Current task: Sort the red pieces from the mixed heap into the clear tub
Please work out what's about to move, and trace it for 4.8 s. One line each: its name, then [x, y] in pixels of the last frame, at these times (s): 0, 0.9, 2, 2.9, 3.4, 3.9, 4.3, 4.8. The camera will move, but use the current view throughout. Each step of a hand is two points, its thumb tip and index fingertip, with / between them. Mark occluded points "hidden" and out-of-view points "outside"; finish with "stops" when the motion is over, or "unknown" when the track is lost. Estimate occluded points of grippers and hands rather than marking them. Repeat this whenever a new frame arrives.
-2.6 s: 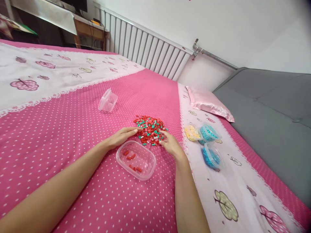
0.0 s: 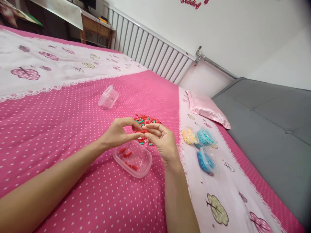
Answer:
left hand: [144, 135]/[142, 131] [126, 121]/[125, 127] [127, 125]/[121, 131] stops
right hand: [145, 134]/[147, 126] [168, 134]/[166, 131] [161, 135]/[162, 135] [161, 144]/[159, 139] [161, 141]/[160, 137] [173, 133]/[172, 131] [158, 144]/[158, 140] [156, 145]/[158, 143]

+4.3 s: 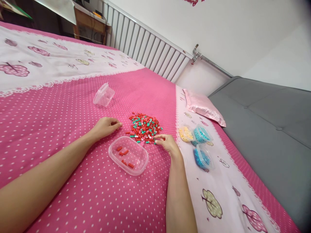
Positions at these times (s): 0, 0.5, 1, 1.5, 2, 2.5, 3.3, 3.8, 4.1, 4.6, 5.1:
right hand: [155, 142]/[154, 138] [152, 143]/[155, 141] [161, 129]/[163, 130] [170, 128]/[172, 129] [153, 139]/[155, 137] [152, 140]/[154, 139] [167, 126]/[169, 127] [163, 127]/[164, 129] [152, 140]/[154, 137] [150, 143]/[152, 142] [157, 131]/[159, 130]

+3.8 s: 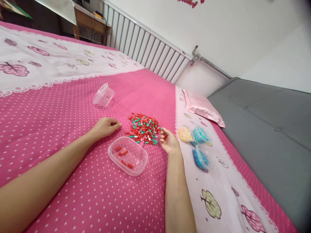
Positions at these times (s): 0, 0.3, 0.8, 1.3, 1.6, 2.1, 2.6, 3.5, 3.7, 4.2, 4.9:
right hand: [162, 128]/[163, 129] [151, 140]/[153, 138] [150, 144]/[152, 143] [157, 131]/[159, 130] [163, 127]/[165, 126] [157, 131]/[158, 132] [151, 145]/[152, 143] [173, 126]/[173, 125] [166, 126]/[166, 128] [151, 140]/[150, 138] [149, 144]/[152, 142]

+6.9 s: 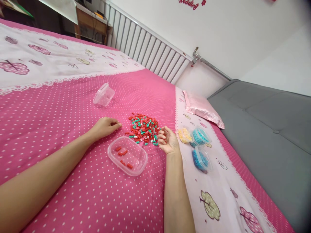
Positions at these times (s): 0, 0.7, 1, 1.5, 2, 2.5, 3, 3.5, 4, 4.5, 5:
handful of small red pieces: [164, 138] [164, 137] [163, 136] [163, 136] [164, 139] [163, 140] [161, 141] [160, 142] [157, 131] [141, 139] [128, 161]
right hand: [163, 126]/[163, 129] [145, 143]/[147, 143] [145, 142]/[148, 142] [162, 127]/[164, 128] [160, 127]/[160, 130] [147, 137]/[149, 137] [146, 142]/[146, 138] [151, 133]/[153, 132] [159, 128]/[161, 124] [144, 122]/[138, 130] [148, 125]/[144, 128]

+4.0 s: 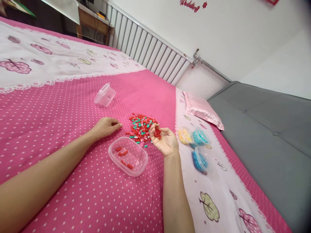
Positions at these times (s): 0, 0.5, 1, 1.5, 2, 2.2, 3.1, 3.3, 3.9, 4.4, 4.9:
handful of small red pieces: [157, 132] [142, 139] [128, 161] stops
right hand: [159, 129]/[161, 125] [145, 123]/[139, 130] [149, 125]/[145, 129] [143, 139]/[140, 134] [156, 142]/[154, 138] [161, 143]/[159, 140] [161, 143]/[162, 141] [162, 145]/[161, 142] [166, 131]/[169, 128] [155, 136]/[157, 140] [155, 134]/[156, 138]

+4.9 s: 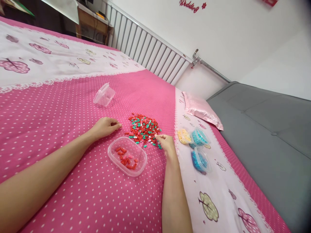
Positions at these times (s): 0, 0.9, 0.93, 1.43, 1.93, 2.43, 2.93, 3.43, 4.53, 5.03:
right hand: [155, 134]/[156, 138] [154, 142]/[155, 140] [154, 142]/[155, 140] [156, 141]/[157, 141] [165, 130]/[167, 130] [159, 132]/[159, 134] [150, 142]/[152, 141] [161, 129]/[164, 129] [152, 143]/[153, 142] [167, 127]/[166, 128]

